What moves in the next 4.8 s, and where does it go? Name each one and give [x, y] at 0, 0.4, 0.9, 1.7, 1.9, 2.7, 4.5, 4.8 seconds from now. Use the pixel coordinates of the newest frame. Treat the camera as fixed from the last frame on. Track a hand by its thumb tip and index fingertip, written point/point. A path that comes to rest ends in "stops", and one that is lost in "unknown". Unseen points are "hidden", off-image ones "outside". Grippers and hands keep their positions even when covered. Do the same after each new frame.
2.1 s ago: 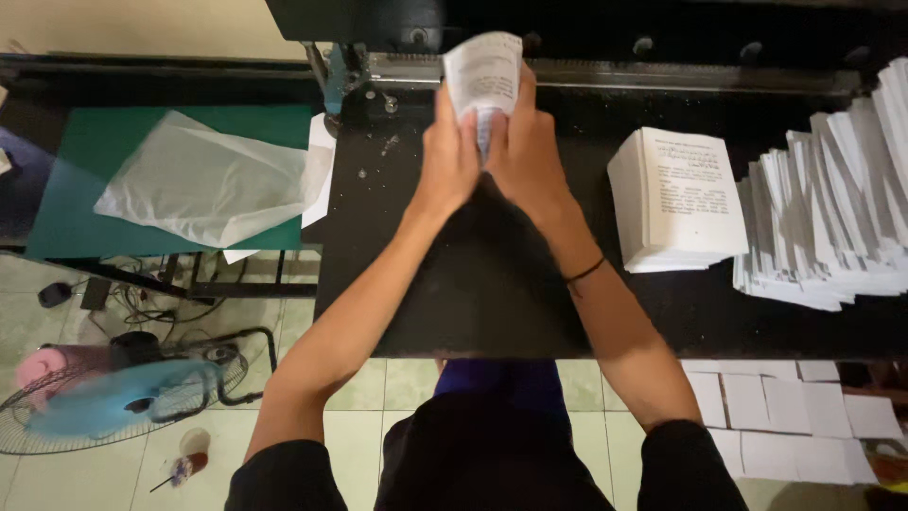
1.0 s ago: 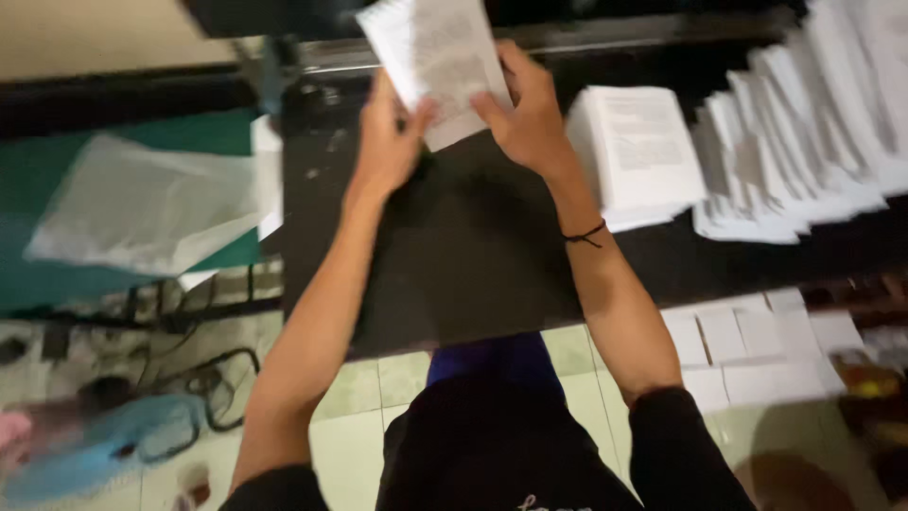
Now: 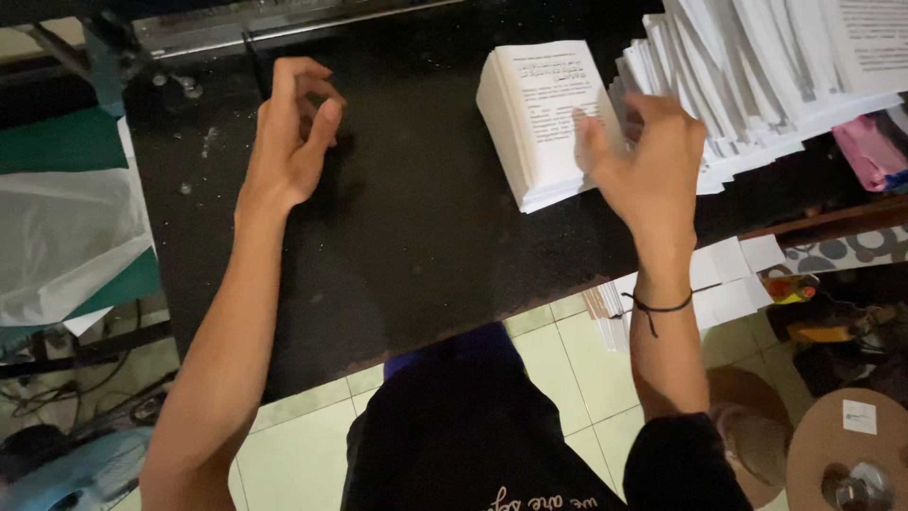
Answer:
bundle of printed pages: [558, 111] [561, 105] [377, 88] [314, 99] [290, 75] [286, 65] outside outside
left hand: [333, 101]/[327, 77] [339, 101]/[329, 74] [359, 130]/[327, 53] [305, 105]/[245, 75] [329, 130]/[304, 103] [302, 123]/[300, 119] [425, 159]/[431, 131] [406, 150]/[408, 121]
right hand: [580, 123]/[625, 101] [576, 116]/[615, 112] [439, 109]/[463, 110] [355, 114]/[366, 89] [339, 100]/[345, 76] [332, 82]/[340, 64] outside outside

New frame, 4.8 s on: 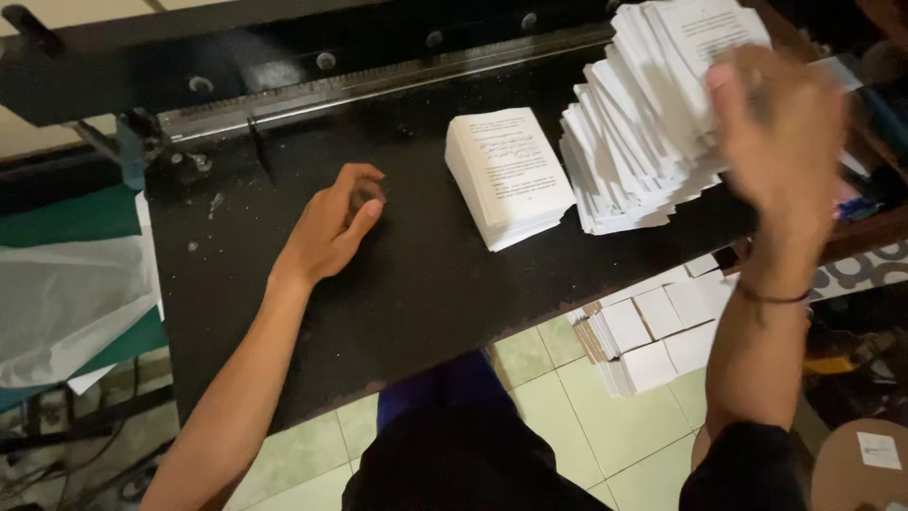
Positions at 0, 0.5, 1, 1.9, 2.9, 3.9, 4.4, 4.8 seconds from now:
bundle of printed pages: [717, 45] [700, 66] [645, 73] [645, 73] [645, 73] hidden hidden hidden
bundle of printed pages: [515, 163] [515, 163] [515, 163] [518, 155] [378, 185] [313, 159] [297, 137] [294, 138]
left hand: [378, 200]/[383, 178] [380, 202]/[379, 179] [378, 203]/[377, 181] [381, 204]/[376, 177] [366, 199]/[341, 177] [290, 173]/[218, 138] [305, 187]/[295, 174] [296, 188]/[289, 174]
right hand: [711, 66]/[734, 65] [682, 25]/[714, 35] [484, 201]/[527, 138] [528, 164]/[559, 146] [369, 211]/[369, 185] [340, 179]/[351, 150] [321, 152]/[334, 130] [318, 152]/[334, 130]

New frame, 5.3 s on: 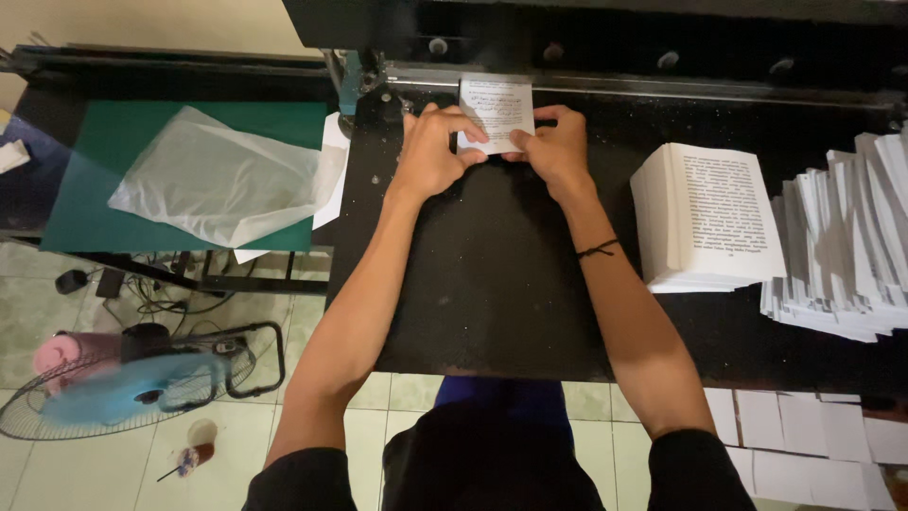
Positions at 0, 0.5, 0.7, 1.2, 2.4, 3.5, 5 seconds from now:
bundle of printed pages: [497, 114] [500, 122] [525, 126] [564, 149] outside hidden hidden
bundle of printed pages: [725, 210] [725, 210] [725, 210] [725, 210] [717, 211] [545, 141] [540, 142]
left hand: [482, 162]/[484, 145] [493, 149]/[482, 115] [491, 122]/[459, 82] [535, 147]/[550, 133] [568, 191]/[567, 173] [531, 156]/[515, 128] [529, 152]/[510, 104]
right hand: [514, 131]/[535, 113] [519, 140]/[536, 125] [542, 159]/[554, 135] [579, 180]/[598, 167] [744, 225]/[767, 234] [546, 155]/[565, 130] [535, 173]/[545, 146]

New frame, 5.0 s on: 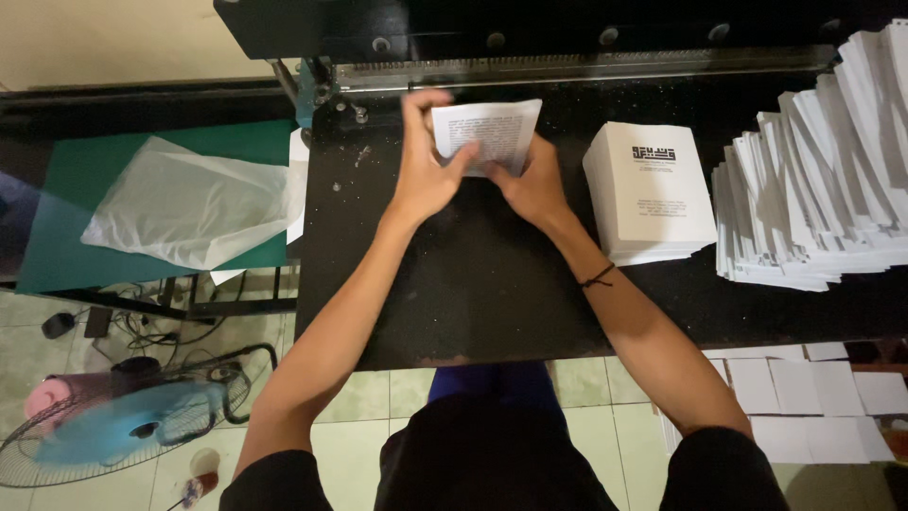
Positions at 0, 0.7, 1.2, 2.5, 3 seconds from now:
bundle of printed pages: [485, 136] [487, 135] [473, 113] [443, 111] [443, 111]
left hand: [472, 146]/[446, 102] [480, 157]/[468, 116] [463, 157]/[459, 119] [436, 158]/[435, 151] [431, 158]/[430, 151]
right hand: [483, 166]/[490, 140] [486, 164]/[487, 146] [490, 155]/[494, 133] [460, 130]/[479, 106] [468, 136]/[482, 105]

